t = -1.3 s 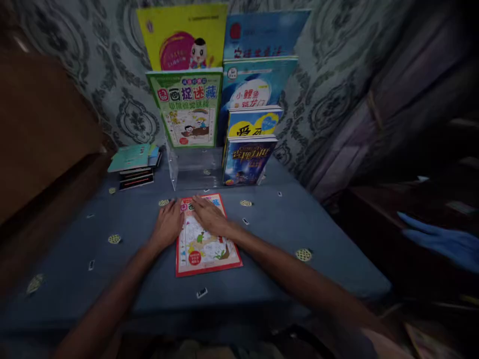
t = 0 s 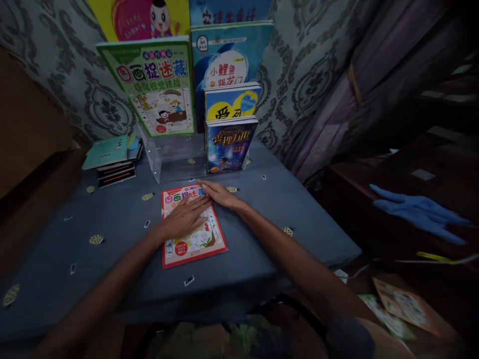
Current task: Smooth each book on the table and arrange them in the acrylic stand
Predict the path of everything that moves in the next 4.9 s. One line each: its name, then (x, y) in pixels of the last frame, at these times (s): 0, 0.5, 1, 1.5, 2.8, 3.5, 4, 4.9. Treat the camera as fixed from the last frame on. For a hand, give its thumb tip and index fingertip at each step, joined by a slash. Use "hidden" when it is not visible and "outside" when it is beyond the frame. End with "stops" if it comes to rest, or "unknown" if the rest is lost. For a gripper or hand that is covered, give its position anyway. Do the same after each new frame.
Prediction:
left hand: (208, 219)/(213, 203) (215, 257)/(230, 244) (203, 237)/(214, 221) (174, 195)/(180, 184) (175, 198)/(179, 187) (167, 198)/(166, 190) (176, 205)/(173, 195) (182, 204)/(174, 193)
right hand: (199, 185)/(193, 181) (199, 188)/(191, 184) (198, 189)/(191, 186) (192, 197)/(189, 189) (196, 236)/(197, 212) (193, 208)/(198, 192) (194, 209)/(196, 193) (195, 201)/(197, 188)

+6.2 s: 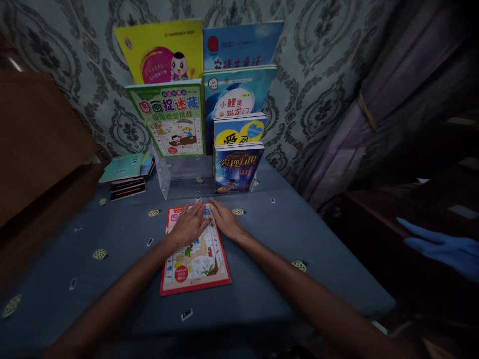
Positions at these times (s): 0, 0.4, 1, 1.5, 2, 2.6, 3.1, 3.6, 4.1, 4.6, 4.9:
left hand: (209, 220)/(207, 206) (213, 218)/(212, 204) (213, 218)/(213, 204) (215, 221)/(216, 208) (217, 229)/(218, 215) (222, 247)/(221, 228) (229, 282)/(228, 249) (241, 336)/(235, 278) (233, 328)/(226, 285) (175, 334)/(176, 295) (170, 334)/(173, 298)
right hand: (209, 205)/(207, 199) (213, 201)/(210, 196) (220, 217)/(207, 210) (222, 223)/(207, 216) (224, 230)/(209, 222) (228, 245)/(211, 236) (236, 272)/(215, 258) (247, 312)/(223, 288) (237, 303)/(214, 285) (216, 310)/(197, 295) (169, 326)/(157, 299)

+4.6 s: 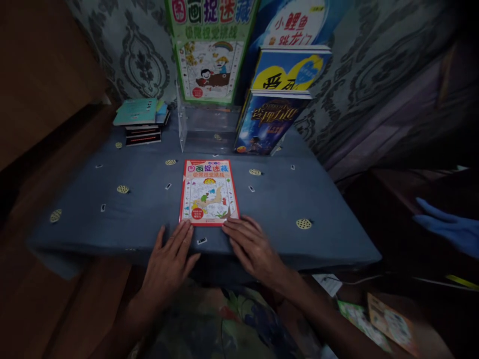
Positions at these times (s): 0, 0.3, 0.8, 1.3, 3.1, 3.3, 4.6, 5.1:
red-bordered picture book: (209, 190) (209, 190) (209, 190) (209, 190) (212, 192) (211, 189) (207, 0) outside
left hand: (195, 251)/(197, 226) (192, 250)/(193, 228) (190, 245)/(192, 227) (186, 239)/(193, 225) (198, 161)/(196, 163) (199, 151)/(205, 160) (188, 3)/outside unknown
right hand: (232, 240)/(216, 228) (193, 244)/(181, 226) (180, 207)/(173, 196) (182, 177)/(178, 168) (216, 192)/(216, 176) (220, 184)/(220, 169) (242, 23)/outside (246, 12)/outside

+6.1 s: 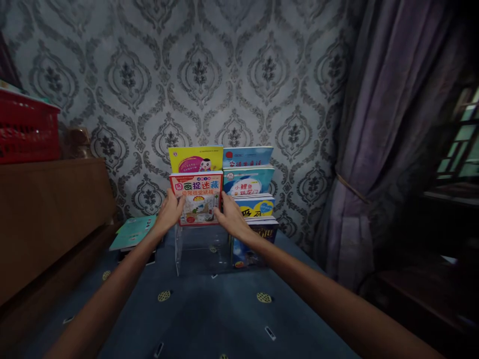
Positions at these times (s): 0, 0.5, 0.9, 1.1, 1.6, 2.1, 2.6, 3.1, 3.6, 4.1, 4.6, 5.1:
teal paperback book: (133, 232) (133, 232) (133, 232) (133, 232) (133, 232) (133, 232) (133, 232) (133, 232) (136, 231) (132, 257) (135, 326) (133, 321)
left hand: (183, 196)/(178, 194) (184, 198)/(181, 194) (180, 192)/(179, 193) (181, 192)/(180, 193) (180, 196)/(179, 193) (180, 199)/(176, 193) (166, 238)/(165, 223) (139, 245)/(143, 233) (137, 244)/(144, 235) (130, 279)/(140, 266) outside/(140, 357) (135, 289)/(134, 276)
right hand: (213, 206)/(216, 192) (211, 205)/(214, 194) (210, 205)/(214, 192) (207, 217)/(210, 199) (203, 278)/(196, 269) (200, 317)/(194, 313) (206, 320)/(198, 318) (206, 318)/(198, 318) (205, 317)/(198, 318) (206, 319)/(197, 319) (206, 322)/(196, 320) (207, 323)/(196, 321)

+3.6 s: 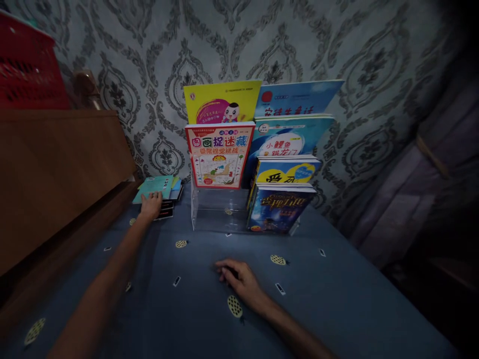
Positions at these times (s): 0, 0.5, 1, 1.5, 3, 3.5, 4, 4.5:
teal paperback book: (153, 188) (151, 212) (155, 267) (157, 260) (214, 307) stops
left hand: (157, 201)/(163, 193) (152, 228)/(161, 219) (157, 296)/(163, 285) (157, 237)/(156, 226) (191, 270)/(190, 254) (207, 268)/(208, 252) (233, 268)/(236, 252) (236, 266)/(239, 252)
right hand: (219, 267)/(212, 266) (220, 269)/(211, 267) (219, 271)/(211, 268) (221, 272)/(211, 268) (240, 263)/(233, 251) (245, 261)/(237, 244) (245, 262)/(238, 242) (241, 263)/(231, 247)

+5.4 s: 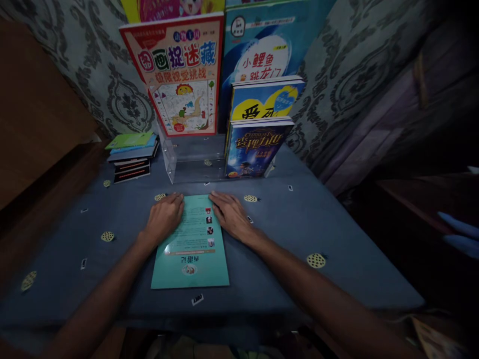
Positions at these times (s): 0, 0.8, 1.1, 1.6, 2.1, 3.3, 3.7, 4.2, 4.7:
left hand: (183, 203)/(185, 198) (202, 210)/(206, 198) (210, 211)/(219, 200) (212, 220)/(221, 209) (214, 254)/(226, 239) (217, 270)/(230, 261) (214, 289)/(229, 269) (186, 297)/(198, 271) (162, 301)/(174, 279)
right hand: (213, 207)/(204, 198) (220, 201)/(211, 191) (221, 199)/(211, 189) (219, 202)/(208, 196) (217, 204)/(207, 199) (226, 236)/(212, 231) (236, 275)/(217, 259) (235, 278)/(215, 264) (200, 298)/(179, 278)

